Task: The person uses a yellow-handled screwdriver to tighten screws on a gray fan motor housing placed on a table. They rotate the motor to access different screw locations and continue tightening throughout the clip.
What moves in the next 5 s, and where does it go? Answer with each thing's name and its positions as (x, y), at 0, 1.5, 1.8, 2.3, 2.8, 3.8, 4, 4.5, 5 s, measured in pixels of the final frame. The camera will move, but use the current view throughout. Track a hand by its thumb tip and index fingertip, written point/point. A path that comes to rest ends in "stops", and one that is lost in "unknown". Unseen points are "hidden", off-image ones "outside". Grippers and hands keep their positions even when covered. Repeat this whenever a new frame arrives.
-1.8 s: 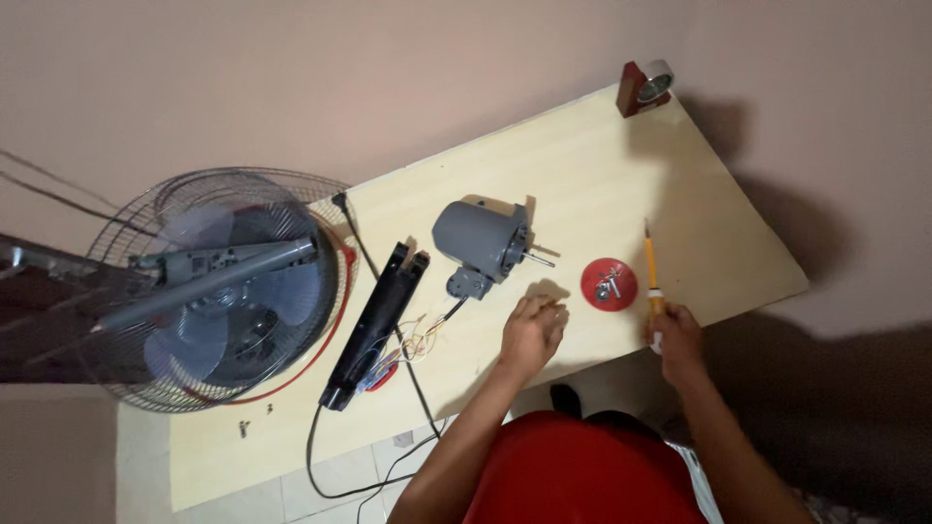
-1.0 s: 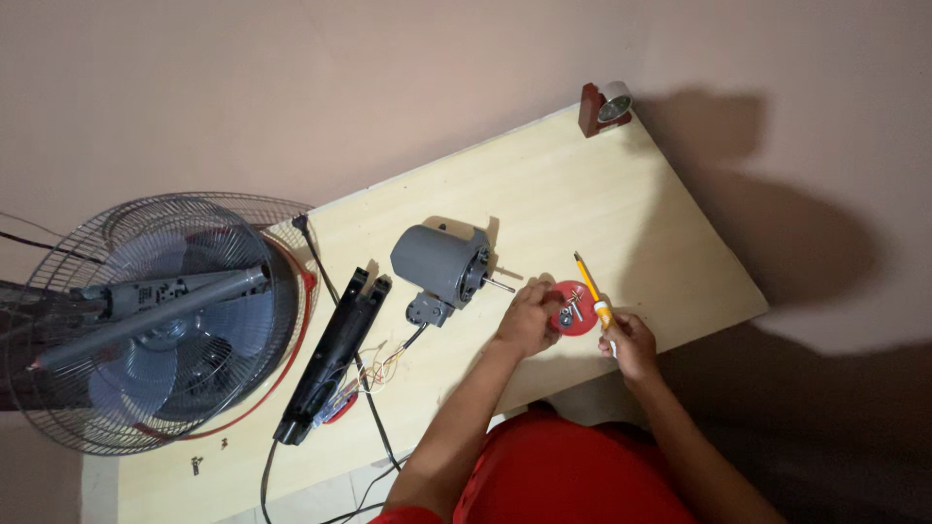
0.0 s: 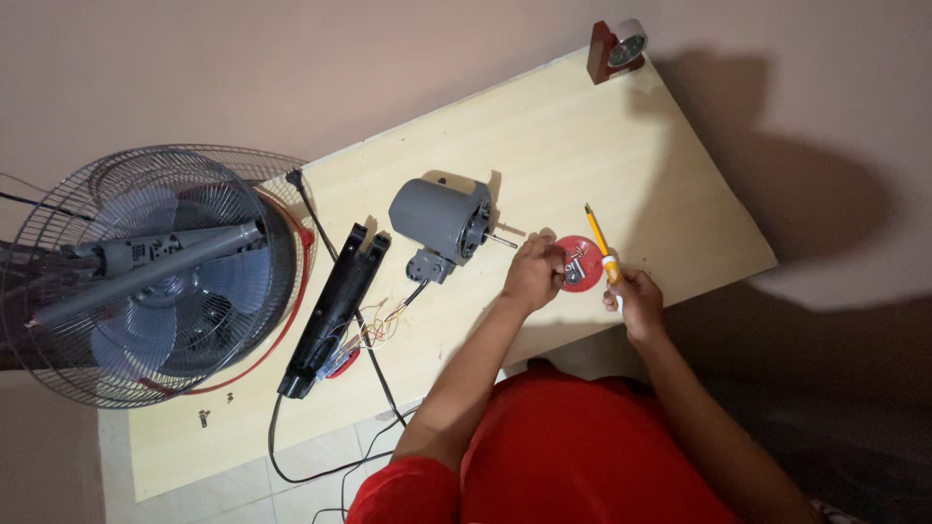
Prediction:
yellow screwdriver with white cap: (607, 259) (562, 276) (546, 289) (539, 302) (533, 297) (475, 237) (452, 230) (430, 187) (470, 181)
gray fan motor housing: (441, 220) (441, 235) (442, 238) (443, 236) (436, 236) (433, 241) (440, 259) (436, 249) (444, 238)
left hand: (556, 278)/(560, 270) (457, 289)/(420, 267) (452, 294)/(417, 267) (431, 288)/(401, 258) (457, 274)/(408, 230) (427, 254)/(395, 219) (428, 253)/(412, 230) (422, 244)/(425, 253) (412, 242)/(391, 235)
right hand: (613, 284)/(614, 276) (575, 308)/(572, 294) (561, 320)/(555, 306) (556, 331)/(550, 319) (538, 325)/(537, 313) (470, 267)/(466, 264) (452, 263)/(451, 261) (427, 220)/(432, 220) (478, 207)/(470, 203)

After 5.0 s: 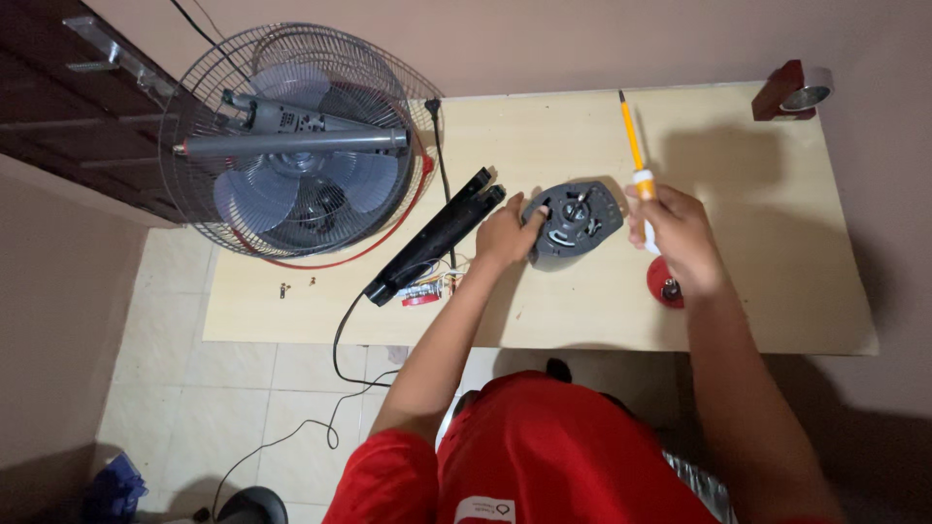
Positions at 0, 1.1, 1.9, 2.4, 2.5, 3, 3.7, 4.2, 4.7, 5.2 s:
yellow screwdriver with white cap: (642, 176) (613, 221) (607, 230) (604, 227) (605, 228) (603, 230) (601, 234) (595, 236) (596, 237) (610, 230)
gray fan motor housing: (572, 220) (565, 232) (570, 237) (574, 234) (575, 234) (575, 234) (576, 234) (576, 237) (577, 236) (584, 236)
left hand: (544, 210)/(518, 195) (557, 266)/(525, 228) (555, 268)/(538, 221) (559, 265)/(543, 219) stops
right hand: (639, 203)/(629, 197) (616, 220)/(633, 192) (604, 226)/(626, 200) (597, 218)/(625, 197) (597, 218)/(623, 198) (596, 218)/(626, 201) (589, 225)/(623, 212) (583, 252)/(593, 223) (581, 216)/(649, 234) (603, 234)/(617, 208)

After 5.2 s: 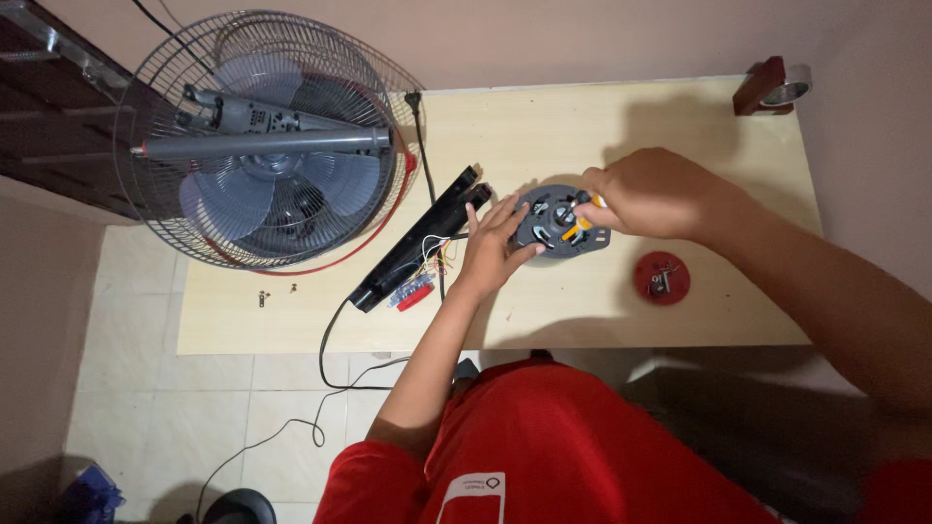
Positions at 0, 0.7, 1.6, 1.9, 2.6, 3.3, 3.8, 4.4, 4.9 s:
yellow screwdriver with white cap: (588, 214) (561, 232) (568, 218) (573, 210) (555, 195) stops
left hand: (543, 252)/(526, 206) (538, 250)/(522, 204) (536, 248)/(519, 202) (534, 248)/(520, 204) (545, 216)/(550, 184) (546, 220)/(546, 187) (556, 212)/(543, 193) (538, 211)/(541, 191) (544, 215)/(546, 183)
right hand: (582, 218)/(594, 192) (559, 200)/(572, 197) (548, 187)/(576, 182) (559, 222)/(565, 179) (582, 193)/(541, 166) (563, 195)/(545, 163) (538, 192)/(538, 148) (558, 185)/(525, 157) (553, 195)/(537, 153)

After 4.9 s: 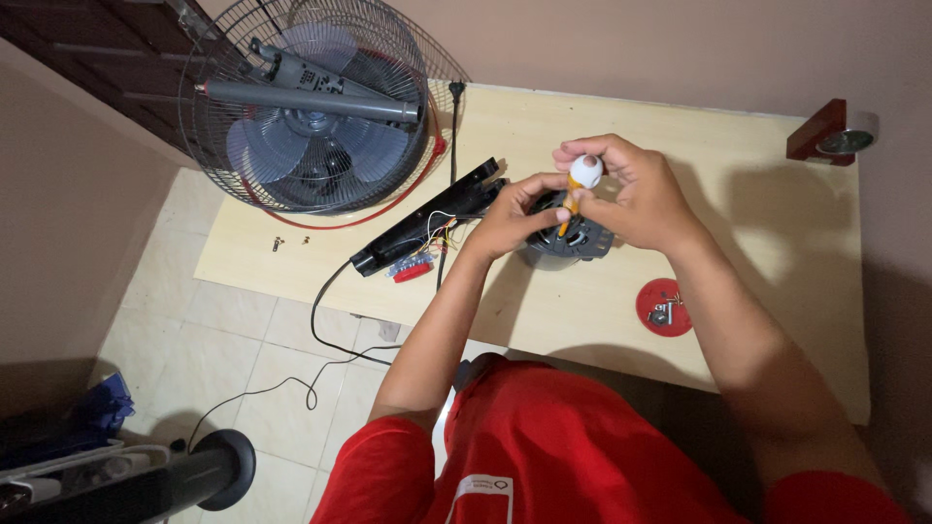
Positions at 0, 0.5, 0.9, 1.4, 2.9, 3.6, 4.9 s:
left hand: (566, 216)/(574, 185) (573, 220)/(573, 197) (546, 235)/(536, 170) (534, 227)/(511, 179) (563, 209)/(571, 188) (562, 207)/(574, 188) (567, 210)/(557, 186)
right hand: (577, 193)/(568, 149) (561, 190)/(571, 149) (571, 185)/(581, 150) (577, 191)/(587, 150) (572, 180)/(564, 147) (570, 181)/(561, 145) (549, 176)/(553, 138)

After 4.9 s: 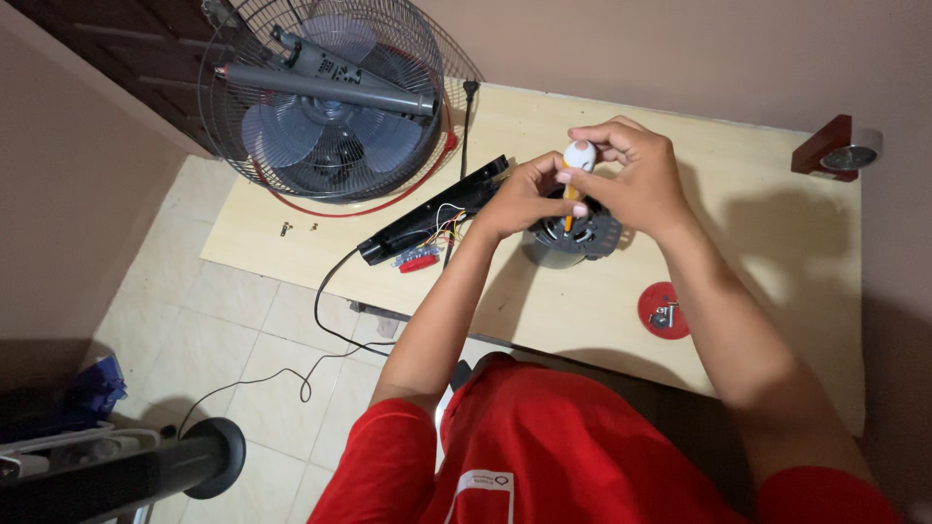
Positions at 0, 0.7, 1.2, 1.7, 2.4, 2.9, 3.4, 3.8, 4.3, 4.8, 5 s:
left hand: (580, 210)/(571, 186) (582, 210)/(574, 187) (575, 206)/(575, 189) (574, 207)/(583, 195) (572, 204)/(586, 184) (575, 211)/(581, 179) (579, 210)/(573, 184) (575, 200)/(582, 183) (577, 203)/(588, 185) (586, 210)/(572, 185) (580, 211)/(589, 187)
right hand: (565, 173)/(572, 136) (562, 182)/(585, 137) (571, 184)/(571, 137) (584, 175)/(576, 141) (583, 179)/(575, 142) (572, 182)/(580, 136) (563, 183)/(584, 135) (584, 172)/(577, 131) (586, 178)/(583, 135) (566, 179)/(591, 136) (579, 180)/(583, 134)

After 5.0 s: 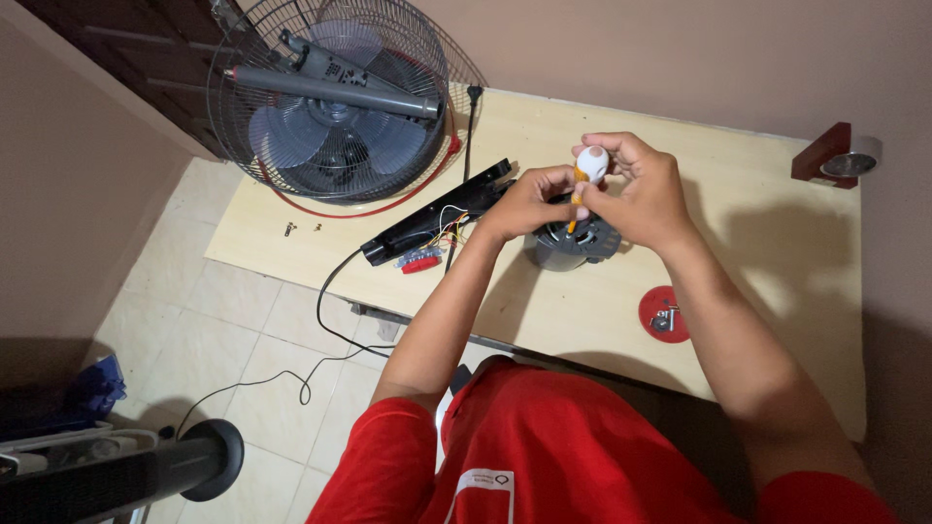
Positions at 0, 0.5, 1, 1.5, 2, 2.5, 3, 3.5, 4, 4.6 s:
left hand: (582, 215)/(592, 191) (582, 206)/(571, 187) (579, 212)/(591, 192) (585, 213)/(569, 194) (577, 216)/(586, 197) (582, 223)/(585, 183) (587, 219)/(573, 194) (578, 218)/(580, 196) (579, 215)/(587, 183) (589, 216)/(572, 189)
right hand: (583, 183)/(587, 138) (571, 193)/(590, 134) (585, 188)/(585, 142) (573, 189)/(582, 147) (581, 190)/(575, 137) (577, 193)/(580, 142) (565, 192)/(588, 136) (584, 196)/(573, 134) (580, 189)/(586, 141) (574, 188)/(588, 143)

